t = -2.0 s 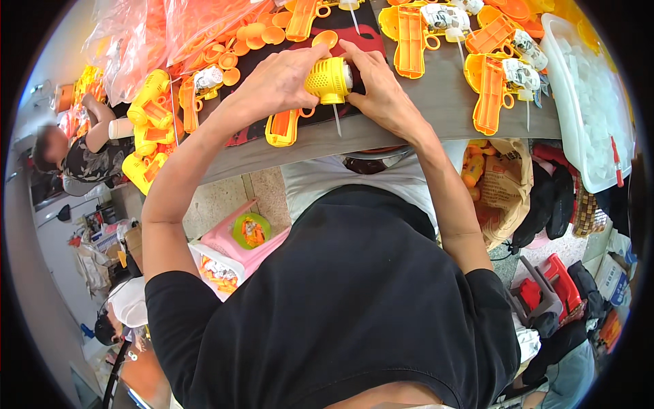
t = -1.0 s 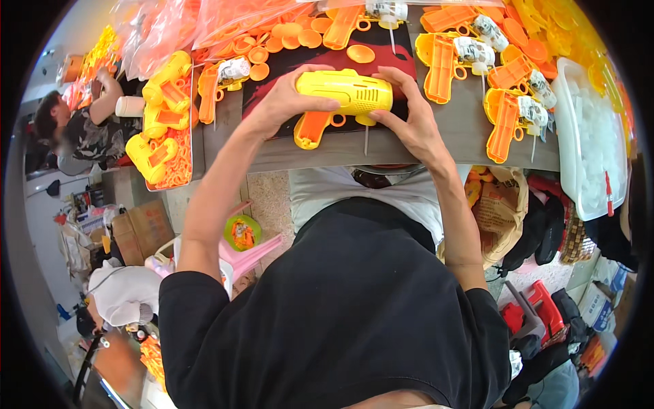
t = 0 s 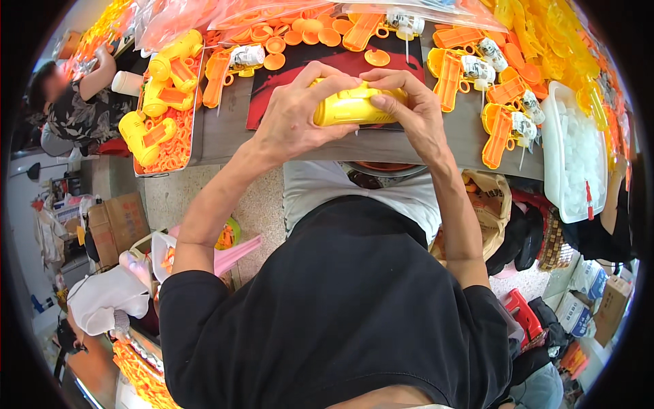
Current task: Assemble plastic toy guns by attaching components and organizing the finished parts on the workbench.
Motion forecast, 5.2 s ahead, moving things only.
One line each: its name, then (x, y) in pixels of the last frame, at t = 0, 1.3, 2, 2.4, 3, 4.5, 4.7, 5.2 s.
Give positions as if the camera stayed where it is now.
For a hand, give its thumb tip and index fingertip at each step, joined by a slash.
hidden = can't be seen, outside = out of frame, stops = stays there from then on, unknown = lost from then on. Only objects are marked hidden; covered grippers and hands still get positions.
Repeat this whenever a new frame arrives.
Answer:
yellow toy bubble gun: (355, 106) (324, 57) (326, 85) (338, 70) (331, 78) (339, 77) (355, 78) (363, 84)
left hand: (351, 124)/(358, 83) (344, 85)/(333, 47) (329, 69)/(306, 20) (328, 79)/(319, 19) (338, 98)/(329, 58) (348, 108)/(337, 61) (361, 114)/(346, 50) (362, 109)/(344, 53)
right hand: (371, 103)/(369, 82) (382, 100)/(378, 70) (391, 106)/(391, 76) (389, 109)/(396, 78) (378, 115)/(392, 83) (361, 102)/(380, 39) (362, 98)/(375, 39) (405, 101)/(407, 64)

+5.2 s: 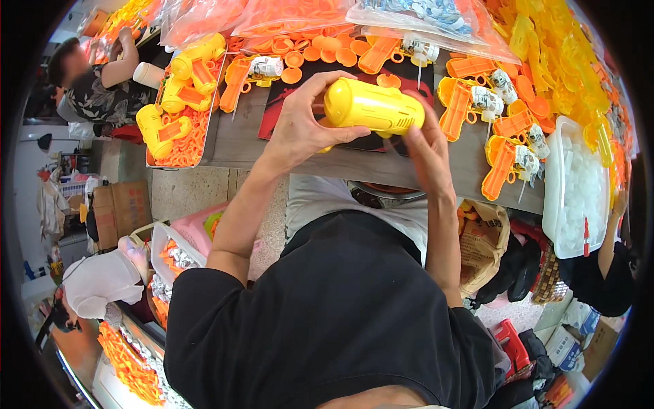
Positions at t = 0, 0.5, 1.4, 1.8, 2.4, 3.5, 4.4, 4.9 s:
yellow toy bubble gun: (370, 107) (368, 110) (351, 89) (349, 90) (320, 101) (308, 92) (337, 97) (315, 94)
left hand: (366, 133)/(355, 76) (370, 130)/(367, 85) (352, 111)/(352, 57) (347, 102)/(348, 64) (313, 89)/(313, 67) (324, 104)/(306, 68) (349, 116)/(340, 67) (333, 117)/(317, 68)
right hand: (409, 127)/(415, 91) (367, 131)/(381, 77) (388, 145)/(396, 109) (397, 137)/(400, 109) (395, 214)/(389, 209) (391, 176)/(396, 163) (418, 129)/(434, 93) (421, 125)/(423, 118)

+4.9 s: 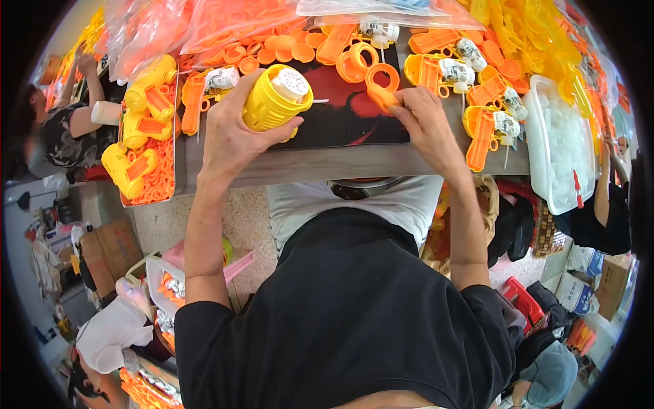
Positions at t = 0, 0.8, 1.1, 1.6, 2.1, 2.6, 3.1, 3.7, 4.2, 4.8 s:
yellow toy bubble gun: (274, 100) (300, 91) (300, 96) (344, 87) (346, 77) (346, 85) (363, 128) (314, 104) (275, 123) (279, 99)
orange plastic ring: (382, 97) (369, 104) (372, 109) (371, 73) (369, 64) (366, 67) (347, 72) (326, 79) (257, 72) (259, 49)
left hand: (297, 120)/(270, 73) (319, 115)/(294, 68) (321, 118)/(294, 70) (358, 117)/(343, 60) (365, 108)/(349, 58) (363, 113)/(356, 37) (356, 140)/(381, 96) (334, 120)/(319, 51) (249, 102)/(272, 89) (242, 78)/(284, 59)
right hand: (391, 109)/(392, 101) (361, 122)/(360, 100) (363, 124)/(362, 98) (380, 92)/(369, 47) (376, 69)/(365, 46) (370, 76)/(370, 51) (365, 78)/(350, 82) (425, 18)/(418, 14) (424, 30)/(418, 22) (400, 34)/(399, 25)

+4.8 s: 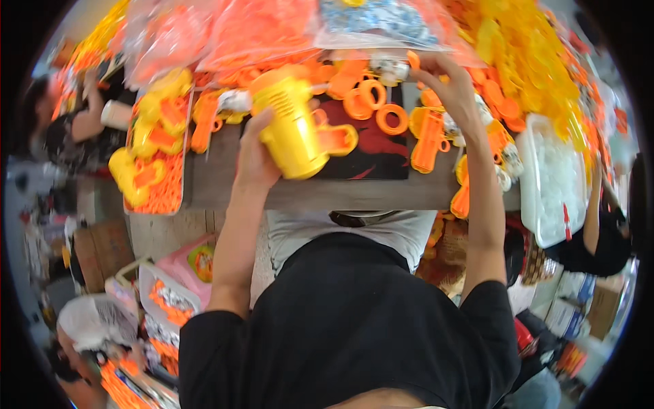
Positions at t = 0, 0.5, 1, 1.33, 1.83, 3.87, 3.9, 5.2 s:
yellow toy bubble gun: (293, 131) (310, 97) (285, 99) (313, 130) (327, 129) (354, 141) (354, 142) (256, 142)
orange plastic ring: (279, 80) (288, 70) (252, 74) (261, 109) hidden hidden hidden hidden
small orange sight piece: (413, 61) (322, 106) (289, 107) (295, 137) hidden hidden hidden (228, 160)
round orange end cap: hidden hidden hidden hidden hidden (373, 132) (373, 133) (242, 129)
left hand: (262, 108)/(301, 92) (327, 101)/(292, 74) (302, 108)/(267, 78) (309, 145)/(299, 95) (341, 151)/(323, 105) (370, 160)/(362, 108) (368, 164)/(364, 112) (270, 154)/(225, 121)
right hand: (410, 76)/(410, 66) (334, 125)/(339, 112) (300, 131)/(311, 88) (312, 153)/(332, 96) (334, 149)/(334, 100) (381, 112)/(371, 102) (382, 112)/(372, 103) (309, 100)/(304, 98)

